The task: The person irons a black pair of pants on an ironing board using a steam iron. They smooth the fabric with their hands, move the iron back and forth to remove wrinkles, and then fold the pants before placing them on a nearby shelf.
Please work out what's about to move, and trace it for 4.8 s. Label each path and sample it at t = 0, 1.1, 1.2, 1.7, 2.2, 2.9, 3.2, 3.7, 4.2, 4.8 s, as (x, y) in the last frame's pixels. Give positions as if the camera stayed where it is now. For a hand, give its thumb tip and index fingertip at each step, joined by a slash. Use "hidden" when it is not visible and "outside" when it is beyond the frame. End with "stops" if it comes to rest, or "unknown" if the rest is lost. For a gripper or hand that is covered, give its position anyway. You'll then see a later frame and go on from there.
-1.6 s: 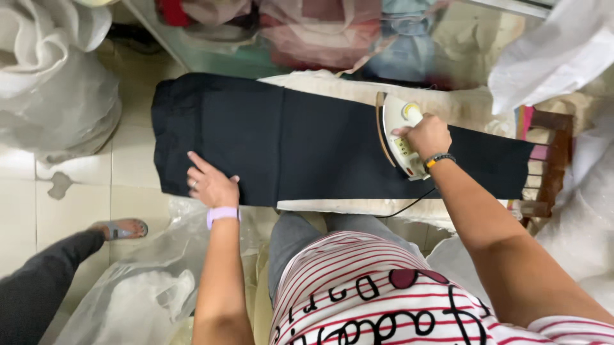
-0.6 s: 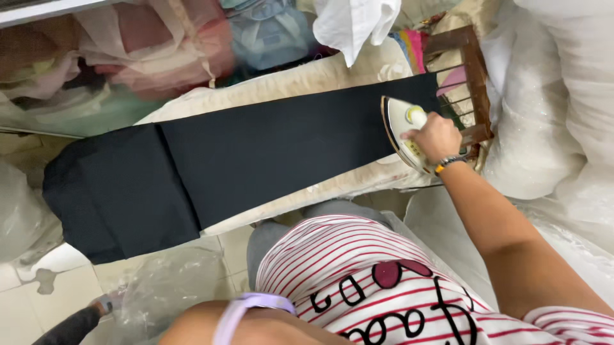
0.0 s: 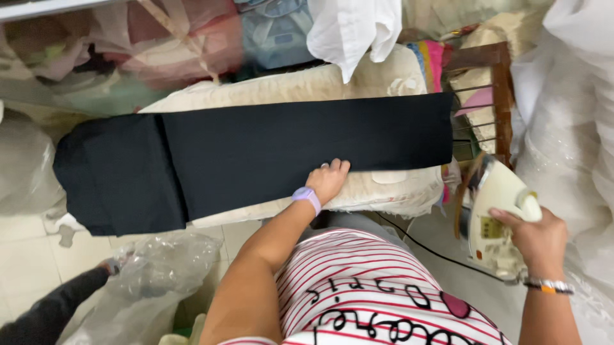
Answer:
cream steam iron: (499, 218) (269, 168) (233, 155) (189, 153) (178, 135) (286, 183) (263, 191) (164, 219) (177, 219) (273, 142)
black pants: (249, 161) (237, 161) (219, 173) (200, 185) (188, 180) (188, 180) (199, 167) (213, 164) (203, 160) (207, 161)
left hand: (339, 176)/(344, 172) (192, 177)/(182, 172) (193, 179)/(185, 171) (194, 176)/(191, 168) (166, 190)/(144, 188) (175, 217)/(158, 199) (167, 197)/(165, 198) (167, 191)/(166, 192) (163, 190)/(163, 191) (148, 185)/(158, 190)
right hand: (492, 214)/(514, 225) (276, 185)/(281, 165) (247, 171)/(252, 154) (207, 161)/(217, 142) (196, 140)/(208, 122) (301, 198)/(309, 178) (279, 210)/(282, 190) (174, 231)/(174, 222) (198, 233)/(196, 218) (282, 144)/(307, 135)

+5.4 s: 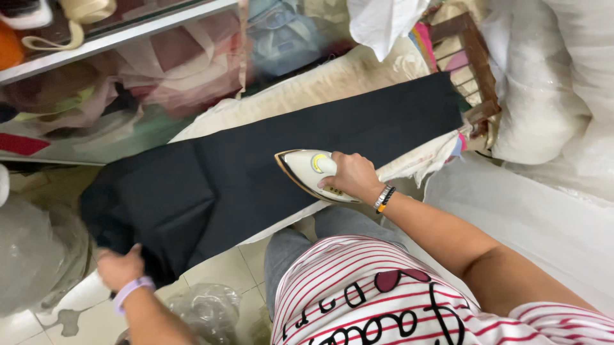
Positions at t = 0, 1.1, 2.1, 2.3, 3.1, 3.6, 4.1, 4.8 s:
cream steam iron: (321, 174) (460, 78) (460, 76) (467, 70) (472, 80) stops
black pants: (259, 172) (302, 152) (302, 152) (296, 160) (282, 166) (285, 165) (291, 157) (294, 159)
left hand: (144, 243)/(120, 254) (247, 210)/(218, 204) (224, 243)/(202, 245) (169, 269)/(161, 278) (274, 206)/(258, 197) (151, 244)/(149, 267) (373, 185)/(367, 154) (314, 208)/(302, 188)
right hand: (318, 193)/(335, 173) (465, 78)/(489, 75) (470, 56)/(478, 36) (462, 74)/(478, 59) (363, 152)/(359, 145) (375, 166)/(372, 158) (419, 112)/(394, 124) (433, 126)/(442, 124)

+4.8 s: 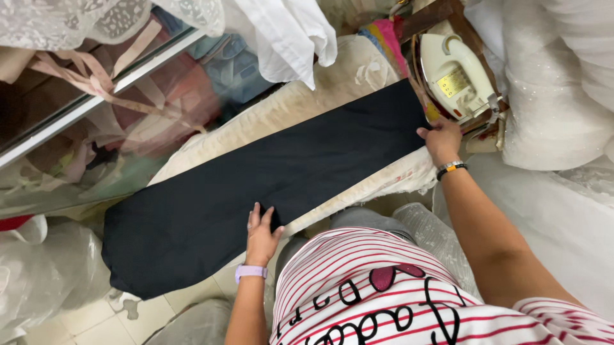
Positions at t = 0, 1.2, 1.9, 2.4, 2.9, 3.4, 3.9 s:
black pants: (264, 184) (243, 201) (246, 200) (318, 165) (260, 192) (247, 194) (339, 125)
left hand: (283, 233)/(273, 213) (250, 192)/(268, 187) (306, 219)/(283, 194) (297, 193)/(304, 179) (223, 217)/(213, 206) (234, 229)/(212, 217) (251, 165)/(282, 158)
right hand: (415, 133)/(428, 128) (294, 253)/(289, 210) (346, 152)/(357, 146) (392, 130)/(417, 128) (326, 166)/(330, 151) (286, 192)/(289, 181) (266, 229)/(278, 207)

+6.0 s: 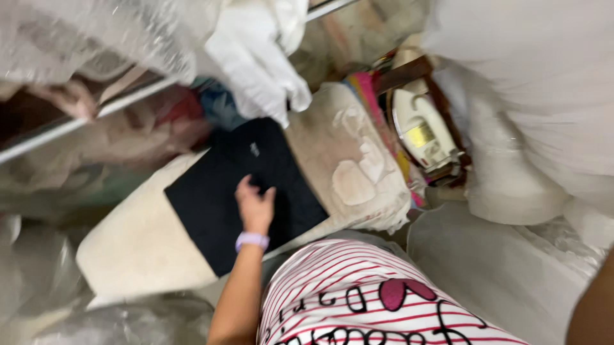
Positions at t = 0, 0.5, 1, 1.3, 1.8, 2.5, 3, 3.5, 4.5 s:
black pants: (245, 192) (245, 192) (230, 214) (142, 260) (124, 268) (240, 206) (235, 214) (279, 213) (295, 206)
folded white button shirt: hidden hidden (423, 189) (288, 219) (232, 216) (186, 165) (186, 162) (242, 149) (249, 147)
left hand: (273, 198)/(249, 184) (303, 187)/(276, 165) (195, 244)/(190, 246) (102, 305)/(99, 285) (61, 315)/(66, 284) (305, 243)/(297, 218) (206, 250)/(202, 241) (240, 243)/(248, 235) (257, 240)/(232, 227)

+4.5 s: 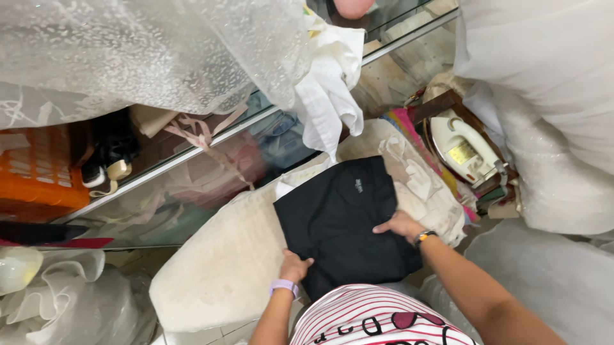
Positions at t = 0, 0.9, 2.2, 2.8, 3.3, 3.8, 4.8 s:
black pants: (347, 225) (358, 220) (458, 173) (282, 43) (298, 32) (294, 65) (294, 65)
folded white button shirt: (302, 175) (309, 175) (393, 76) hidden hidden hidden hidden
crumpled white cloth: (326, 86) (326, 86) (326, 86) (326, 86) (326, 86) (342, 90) (367, 97)
white lace fabric: (144, 58) (144, 58) (67, 69) (34, 76) (155, 90) stops
left hand: (313, 263)/(288, 252) (307, 66)/(277, 32) (188, 74)/(154, 23) (142, 66)/(132, 30) (233, 82)/(238, 55) (299, 205)/(295, 189) (282, 321)/(276, 296)
right hand: (368, 236)/(373, 222) (394, 230)/(388, 217) (525, 199)/(504, 185) (338, 10)/(335, 13) (334, 6)/outside unknown

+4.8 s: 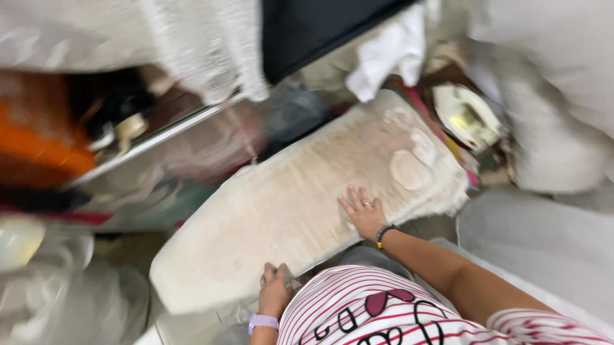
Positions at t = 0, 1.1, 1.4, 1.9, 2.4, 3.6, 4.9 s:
cream steam iron: (467, 117) (452, 109) (451, 109) (455, 113) (455, 113) hidden hidden
left hand: (295, 291)/(286, 268) (302, 286)/(275, 265) (305, 281)/(276, 264) (309, 278)/(275, 262) (318, 280)/(282, 266) (319, 325)/(313, 320) (246, 340)/(244, 329)
right hand: (362, 234)/(340, 202) (453, 101)/(468, 89) (439, 93)/(453, 87) (394, 166)/(395, 140) (359, 205)/(347, 181) (333, 216)/(319, 176) (311, 254)/(294, 215)

